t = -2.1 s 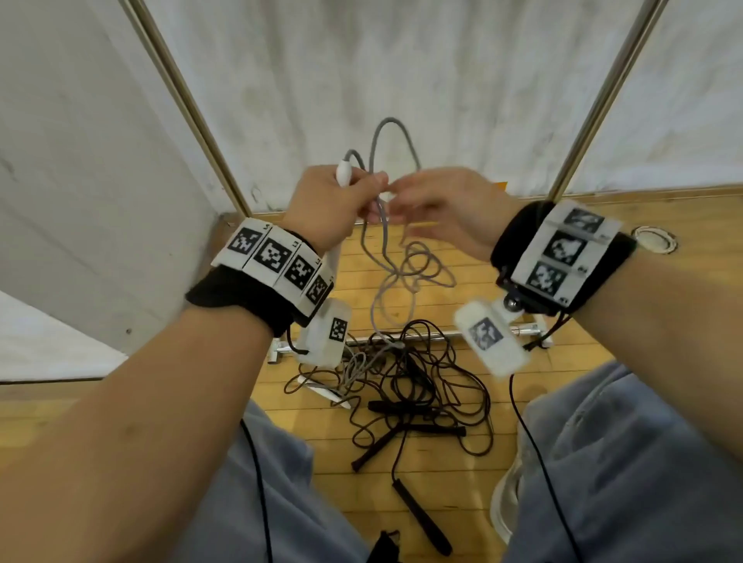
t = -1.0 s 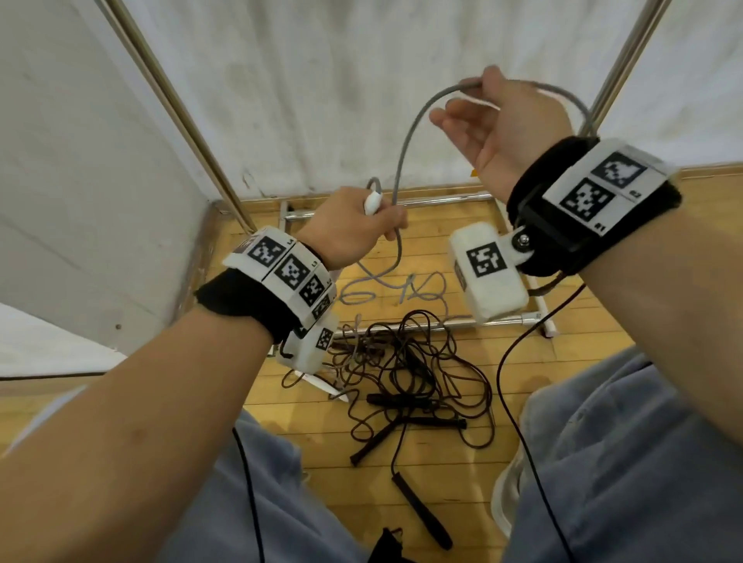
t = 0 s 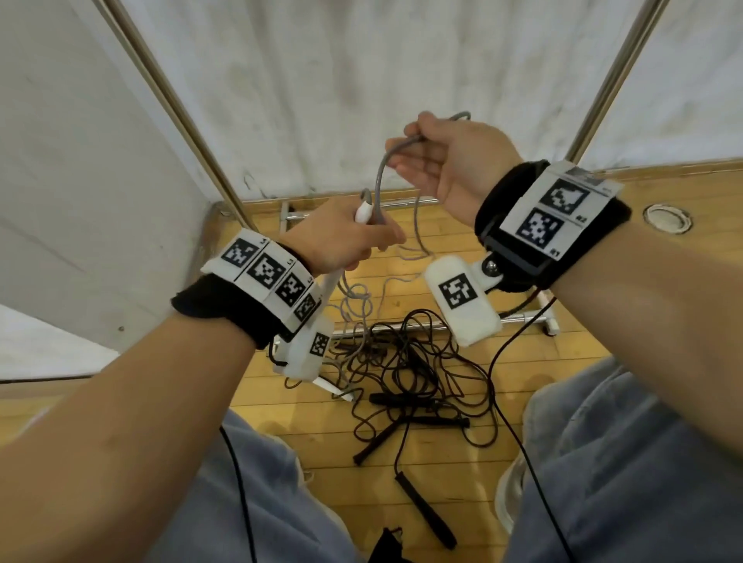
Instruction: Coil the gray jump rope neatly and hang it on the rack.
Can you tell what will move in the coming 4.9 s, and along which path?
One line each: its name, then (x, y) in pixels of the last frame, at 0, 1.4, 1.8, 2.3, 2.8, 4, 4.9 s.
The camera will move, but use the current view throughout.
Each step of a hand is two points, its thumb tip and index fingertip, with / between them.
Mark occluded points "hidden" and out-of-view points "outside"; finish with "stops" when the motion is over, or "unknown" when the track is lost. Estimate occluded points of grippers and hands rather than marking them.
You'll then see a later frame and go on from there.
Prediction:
gray jump rope with white handles: (377, 203) (381, 217) (374, 207) (351, 263) (342, 228) (372, 195) (379, 167)
left hand: (393, 234)/(400, 242) (390, 247)/(382, 259) (359, 141)/(373, 170) (361, 166)/(364, 202) (349, 164)/(361, 182) (359, 223)/(357, 211) (379, 197)/(375, 180)
right hand: (421, 113)/(408, 130) (495, 56)/(467, 77) (373, 239)/(367, 232) (385, 186)/(375, 194) (368, 229)/(350, 219) (377, 154)/(376, 189) (433, 71)/(454, 125)

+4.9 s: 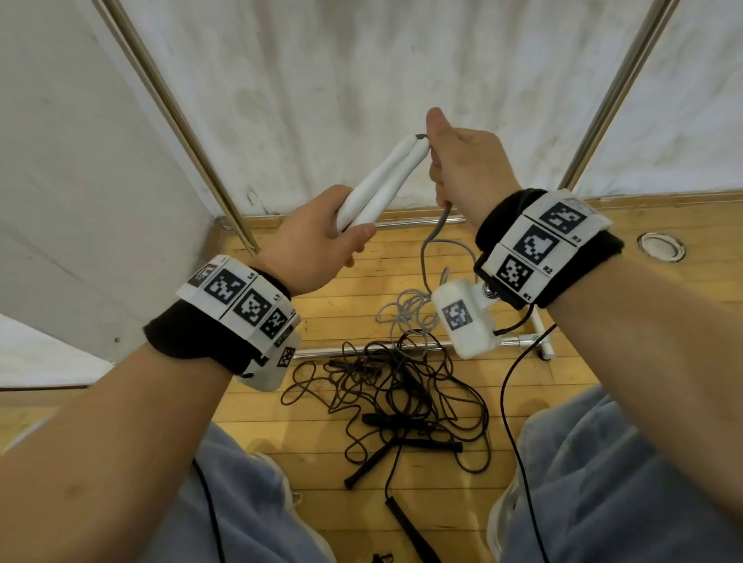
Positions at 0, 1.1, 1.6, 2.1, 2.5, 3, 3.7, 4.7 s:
gray jump rope with white handles: (374, 195) (382, 187) (331, 160) (318, 162) (301, 155) (260, 162) (377, 256) (317, 181)
left hand: (374, 223)/(370, 207) (374, 209)/(365, 198) (352, 182)/(345, 194) (329, 171)/(337, 178) (317, 166)/(323, 176) (267, 179)/(256, 183) (355, 273)/(359, 271) (314, 190)/(308, 186)
right hand: (427, 108)/(446, 159) (447, 114)/(443, 162) (374, 206)/(368, 227) (351, 233)/(346, 267) (328, 258)/(342, 301) (366, 243)/(383, 270) (395, 178)/(440, 203) (337, 250)/(374, 271)

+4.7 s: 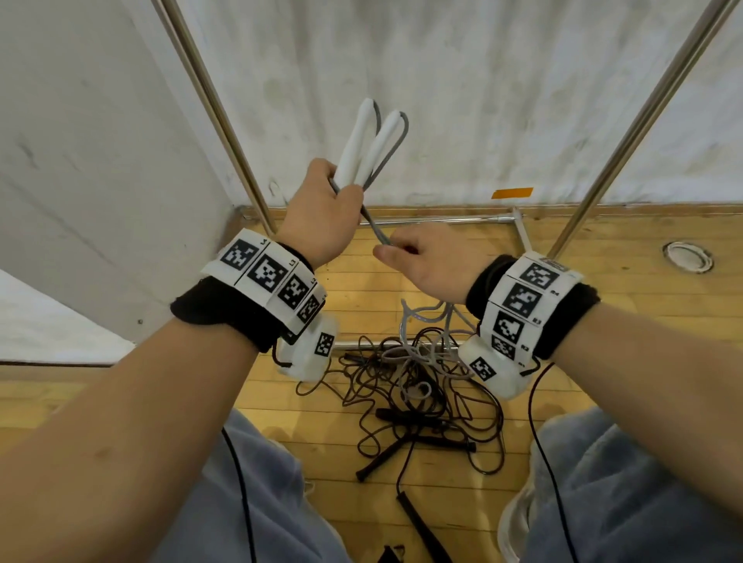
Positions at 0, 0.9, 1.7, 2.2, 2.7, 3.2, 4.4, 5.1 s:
gray jump rope with white handles: (358, 172) (370, 217) (415, 230) (371, 168) (382, 167) (345, 178) (388, 252) (404, 191)
left hand: (353, 182)/(347, 177) (354, 237)/(343, 220) (410, 257)/(403, 242) (370, 180)/(351, 165) (388, 174)/(375, 172) (343, 184)/(329, 170) (379, 264)/(365, 258) (402, 209)/(389, 197)
right hand: (373, 243)/(410, 265) (386, 266)/(420, 279) (457, 198)/(479, 210) (382, 216)/(415, 273) (405, 239)/(418, 264) (385, 240)/(408, 258) (423, 200)/(438, 228) (410, 214)/(425, 246)

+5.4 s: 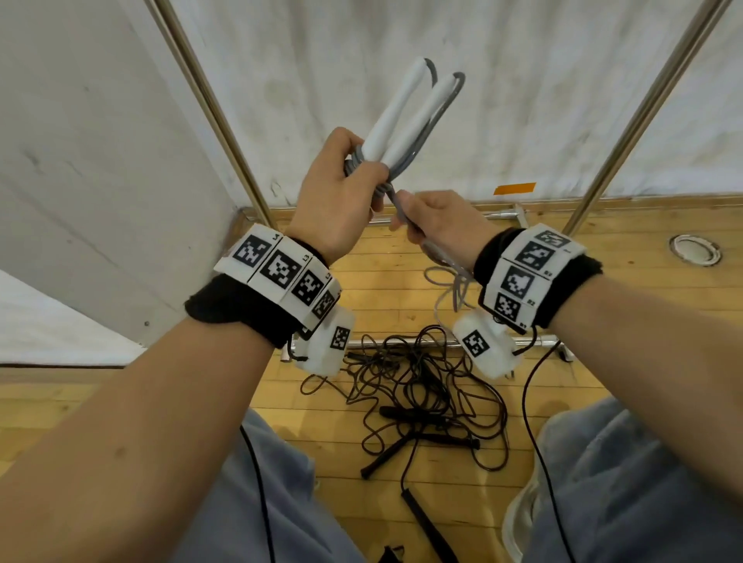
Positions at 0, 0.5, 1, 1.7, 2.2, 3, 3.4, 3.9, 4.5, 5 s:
gray jump rope with white handles: (378, 156) (376, 148) (312, 114) (387, 238) (410, 254) (375, 161) (357, 150) (385, 183) (358, 169) (343, 187)
left hand: (377, 165)/(369, 163) (374, 158)/(364, 169) (316, 122)/(301, 126) (378, 251)/(370, 236) (414, 262)/(397, 262) (370, 166)/(364, 161) (351, 155)/(348, 162) (379, 164)/(375, 180) (353, 146)/(347, 153) (346, 193)/(325, 173)
right hand: (396, 191)/(395, 230) (395, 232)/(399, 186) (381, 221)/(400, 250) (414, 194)/(428, 215) (428, 190)/(470, 206) (394, 177)/(409, 242) (381, 230)/(390, 256) (405, 249)/(381, 233) (396, 199)/(385, 222) (394, 222)/(401, 249)

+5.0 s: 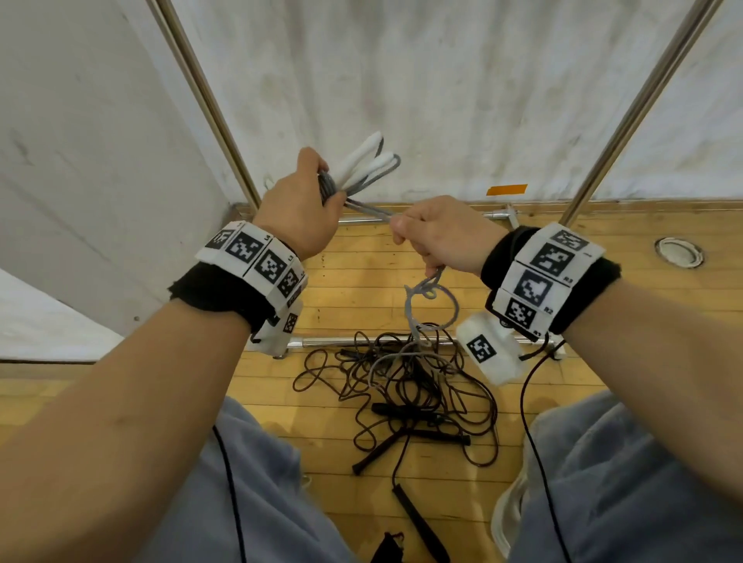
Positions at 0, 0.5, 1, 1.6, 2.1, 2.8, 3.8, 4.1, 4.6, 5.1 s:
gray jump rope with white handles: (340, 182) (403, 253) (415, 224) (349, 152) (331, 167) (394, 259) (364, 179) (369, 190) (345, 172) (364, 226)
left hand: (342, 188)/(321, 168) (414, 265)/(380, 258) (429, 230)/(418, 232) (337, 127)/(339, 136) (346, 162)/(326, 160) (402, 271)/(376, 262) (371, 151)/(371, 163) (377, 163)/(378, 160) (362, 162)/(352, 163) (367, 235)/(355, 220)
right hand: (390, 217)/(396, 244) (418, 187)/(433, 209) (429, 191)/(454, 206) (364, 215)/(374, 247) (390, 196)/(417, 230) (415, 183)/(424, 205) (385, 213)/(386, 227) (370, 231)/(366, 249) (380, 219)/(387, 247) (402, 208)/(408, 236)

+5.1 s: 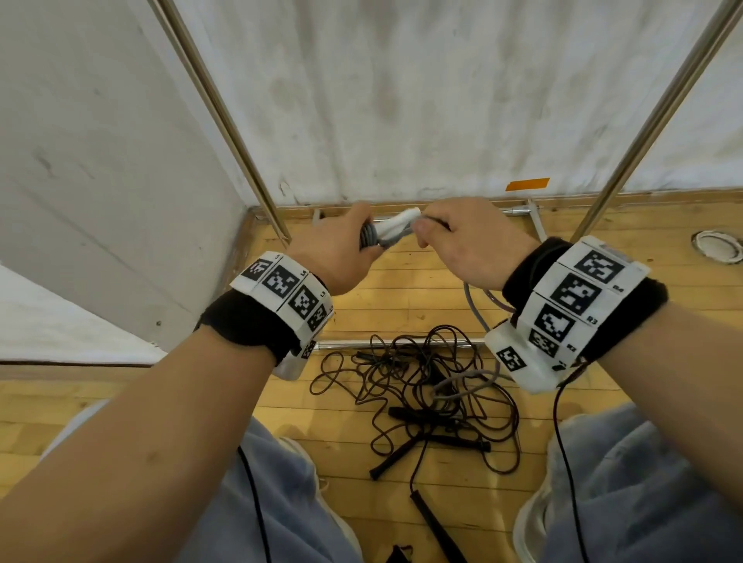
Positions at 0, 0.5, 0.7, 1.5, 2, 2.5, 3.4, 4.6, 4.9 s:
gray jump rope with white handles: (375, 233) (423, 259) (425, 258) (379, 174) (353, 176) (345, 184) (411, 253) (383, 175) (370, 162)
left hand: (379, 241)/(367, 226) (444, 270)/(417, 265) (447, 265)/(424, 261) (385, 147)/(377, 162) (370, 163)/(362, 157) (363, 176)/(354, 182) (413, 262)/(408, 247) (407, 165)/(397, 180) (388, 148)/(377, 168)
right hand: (413, 214)/(421, 243) (426, 183)/(442, 208) (435, 178)/(475, 201) (404, 174)/(402, 216) (400, 229)/(419, 262) (417, 214)/(423, 228) (425, 207)/(431, 225) (396, 245)/(384, 249) (387, 237)/(390, 264)

